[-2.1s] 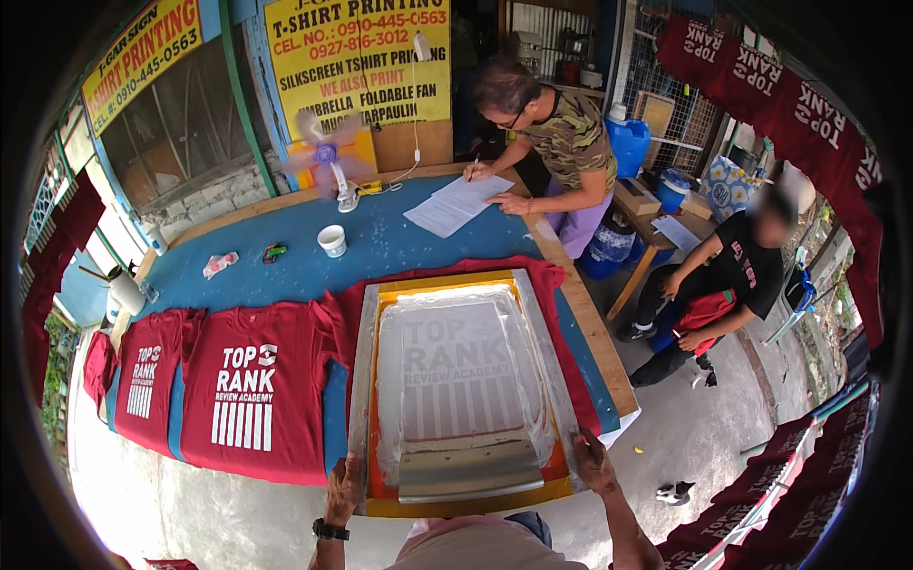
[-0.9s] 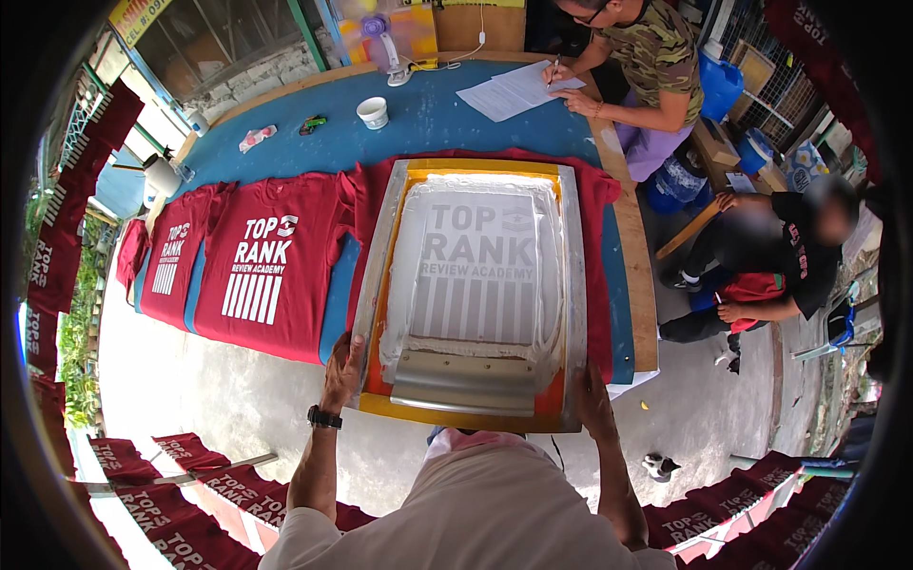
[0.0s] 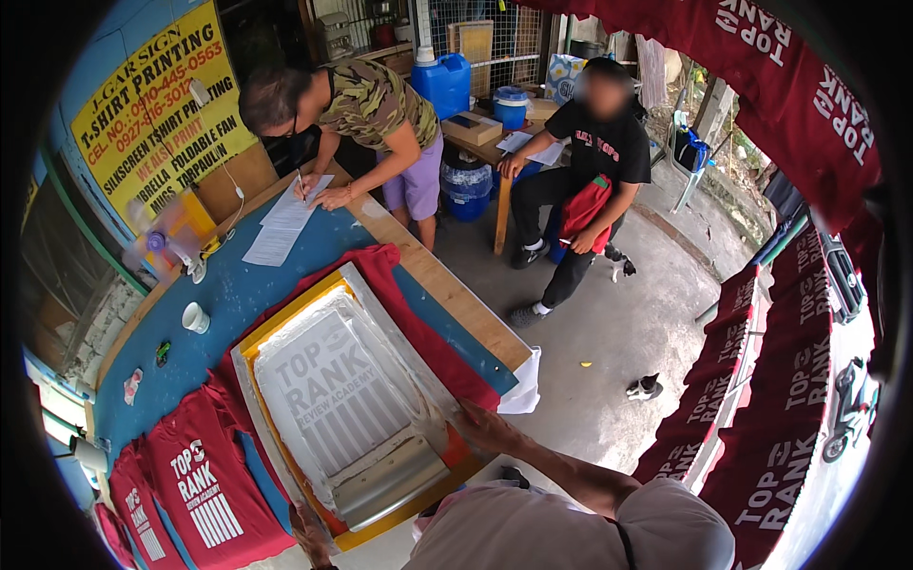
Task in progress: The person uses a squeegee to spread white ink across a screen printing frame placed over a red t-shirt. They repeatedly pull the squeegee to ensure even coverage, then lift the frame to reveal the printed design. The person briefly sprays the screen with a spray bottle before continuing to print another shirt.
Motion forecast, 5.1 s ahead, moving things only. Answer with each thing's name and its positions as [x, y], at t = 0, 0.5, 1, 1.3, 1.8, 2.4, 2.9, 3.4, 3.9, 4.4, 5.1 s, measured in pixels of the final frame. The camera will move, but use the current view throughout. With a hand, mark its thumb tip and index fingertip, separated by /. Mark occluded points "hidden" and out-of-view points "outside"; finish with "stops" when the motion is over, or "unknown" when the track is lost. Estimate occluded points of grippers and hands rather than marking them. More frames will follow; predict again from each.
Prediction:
metal squeegee: [388, 480] [388, 480] [388, 480] [395, 477] [369, 463] [366, 468] [388, 494] [382, 476] [307, 361] [283, 345] [373, 468]
left hand: [294, 503]/[307, 501] [290, 509]/[299, 501] [353, 514]/[313, 489] [399, 516]/[386, 479] [370, 481]/[373, 452] [358, 492]/[367, 457] [391, 505]/[401, 472] [392, 485]/[394, 454] [312, 377]/[320, 346] [285, 359]/[294, 330] [378, 477]/[378, 444]
right hand: [457, 416]/[455, 401] [455, 423]/[453, 404] [460, 435]/[462, 398] [467, 460]/[464, 406] [461, 468]/[459, 403] [461, 468]/[461, 404] [471, 465]/[468, 403] [472, 467]/[468, 404] [477, 473]/[478, 411] [475, 472]/[478, 412] [474, 467]/[472, 407]

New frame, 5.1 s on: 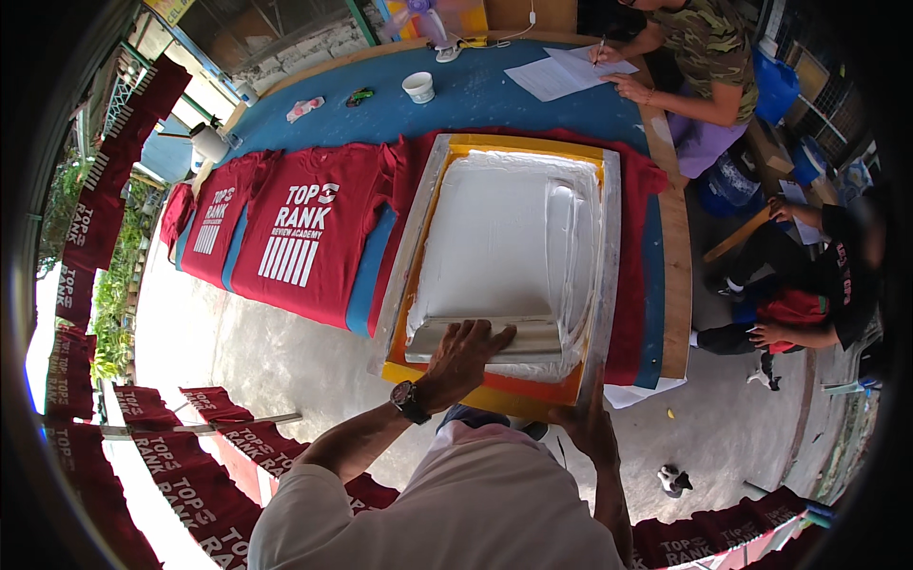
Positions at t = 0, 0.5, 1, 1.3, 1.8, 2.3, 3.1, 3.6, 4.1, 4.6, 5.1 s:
metal squeegee: [485, 339] [526, 170] [518, 255] [485, 348] stops
left hand: [480, 349]/[510, 324] [521, 182]/[551, 168] [509, 262]/[544, 251] [476, 370]/[513, 348] [484, 384]/[514, 357] [501, 389]/[517, 356] [408, 353]/[422, 314] [277, 320]/[268, 289] [247, 300]/[240, 275] [222, 178]/[221, 172] [238, 127]/[236, 127]
right hand: [552, 414]/[602, 367] [550, 415]/[604, 371] [549, 414]/[604, 369] [550, 412]/[603, 364] [555, 408]/[604, 354] [559, 405]/[602, 356] [537, 421]/[581, 412] [457, 421]/[485, 420] [382, 431]/[403, 431] [356, 359]/[376, 366] [305, 421]/[312, 437]

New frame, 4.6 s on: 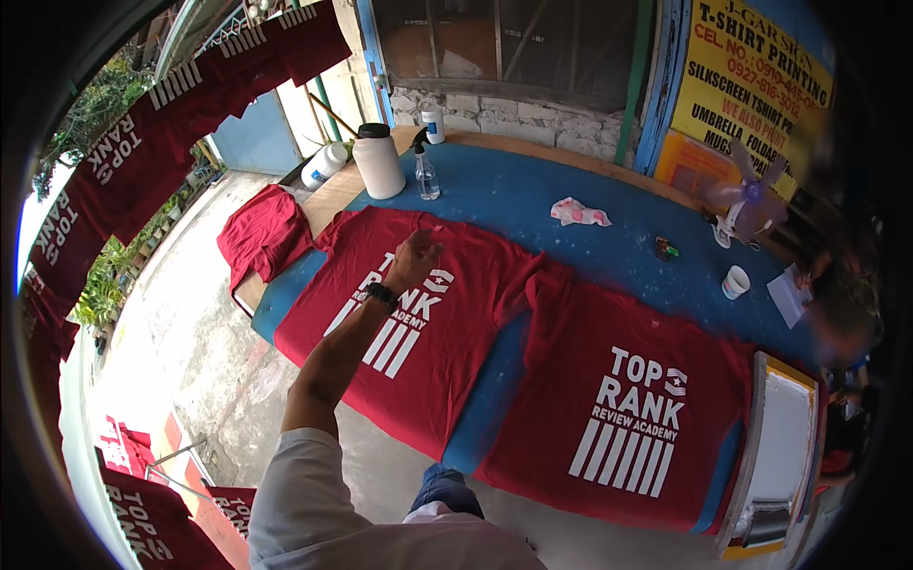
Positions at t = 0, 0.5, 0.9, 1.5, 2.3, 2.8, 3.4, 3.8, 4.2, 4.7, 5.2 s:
clear spray bottle with black trigger: [427, 172] [424, 181] [431, 157] [663, 481] [713, 475] [725, 408] [763, 409] [769, 445] [766, 475] [753, 478] [718, 498]
left hand: [443, 249]/[430, 233] [425, 165]/[413, 162] [425, 144]/[421, 136] [722, 464]/[723, 449] [752, 477]/[742, 468] [760, 399]/[745, 398] [788, 413]/[781, 405] [788, 462]/[783, 449] [782, 492]/[780, 479] [763, 500]/[763, 487] [730, 503]/[732, 487]
right hand: [574, 538]/[583, 540] outside outside outside outside outside outside outside outside stops

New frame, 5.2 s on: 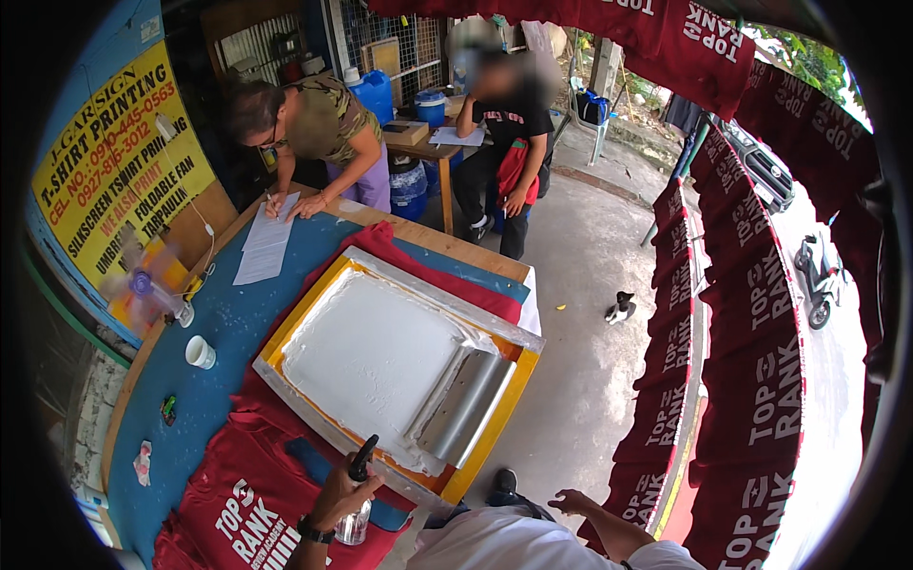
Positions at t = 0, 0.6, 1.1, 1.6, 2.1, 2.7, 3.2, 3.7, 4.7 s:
clear spray bottle with black trigger: [355, 507] [362, 501] [372, 503] [373, 508] [365, 506] [360, 506] [366, 510] [373, 515] [375, 508]
right hand: [544, 505]/[555, 498] [548, 509]/[558, 503] [551, 498]/[561, 492] [551, 498]/[563, 499] outside/[638, 547] outside outside outside/[622, 555] [552, 422]/[555, 340]

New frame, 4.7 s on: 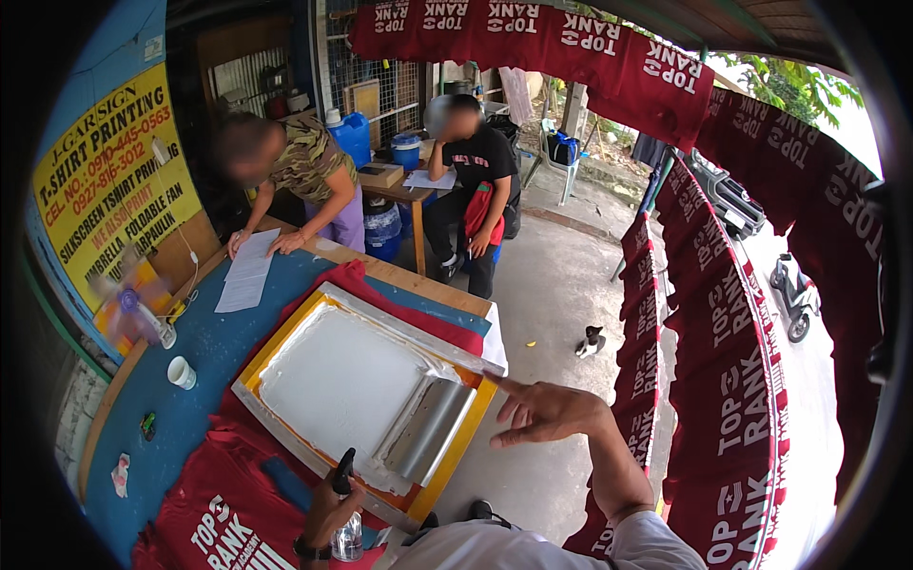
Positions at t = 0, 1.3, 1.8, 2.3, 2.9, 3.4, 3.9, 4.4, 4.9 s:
clear spray bottle with black trigger: [345, 524] [344, 527] [346, 527] [327, 516] [283, 473] [273, 464] [341, 519] [342, 510] [359, 481]
left hand: [362, 488]/[353, 476] [355, 486]/[349, 484] [359, 491]/[352, 483] [344, 480]/[337, 472] [281, 429]/[274, 419] [264, 410]/[256, 400] [364, 481]/[354, 476] [371, 474]/[356, 471] [391, 435]/[372, 435]
right hand: [505, 437]/[507, 364] [495, 449]/[494, 382] [503, 472]/[502, 424] [500, 479]/[503, 436] [538, 511]/[553, 502] [527, 505]/[541, 497] [525, 510]/[539, 500] [501, 416]/[504, 406] [475, 398]/[476, 384]

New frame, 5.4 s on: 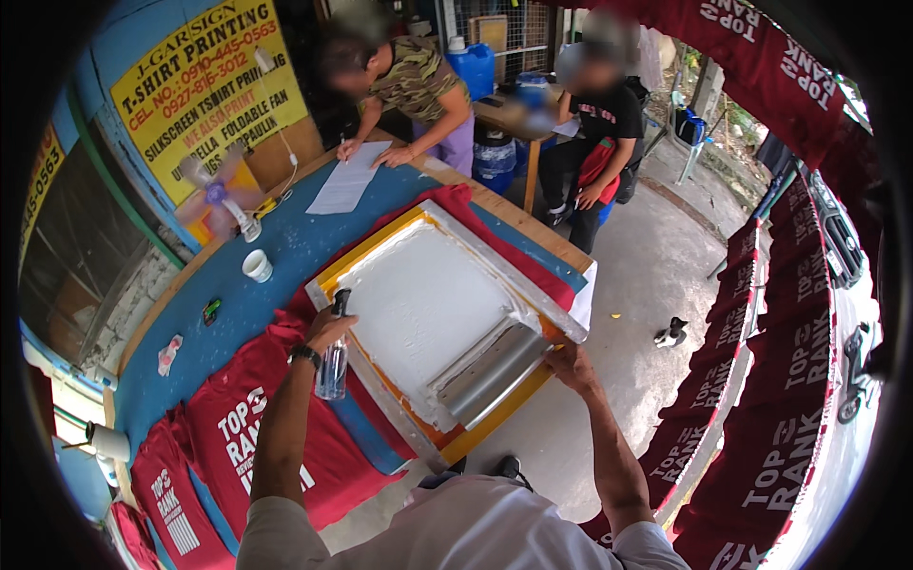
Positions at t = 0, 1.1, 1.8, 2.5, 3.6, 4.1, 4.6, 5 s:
metal squeegee: [492, 372] [480, 347] [468, 338] [484, 367] [487, 373] stops
clear spray bottle with black trigger: [332, 359] [348, 470] [430, 442] [389, 479] [335, 457] [241, 390] [200, 346] [193, 344]
left hand: [356, 317]/[346, 323] [378, 446]/[372, 427] [458, 431]/[446, 419] [409, 448]/[399, 432] [314, 425]/[300, 406] [222, 365]/[214, 348] [185, 315]/[181, 311] [173, 319]/[173, 325]
right hand: [545, 354]/[546, 342] [519, 305]/[526, 312] [505, 289]/[517, 295] [534, 340]/[544, 335] [549, 351]/[558, 347] [590, 431]/[599, 431] [558, 483]/[567, 489] [573, 502]/[583, 509]

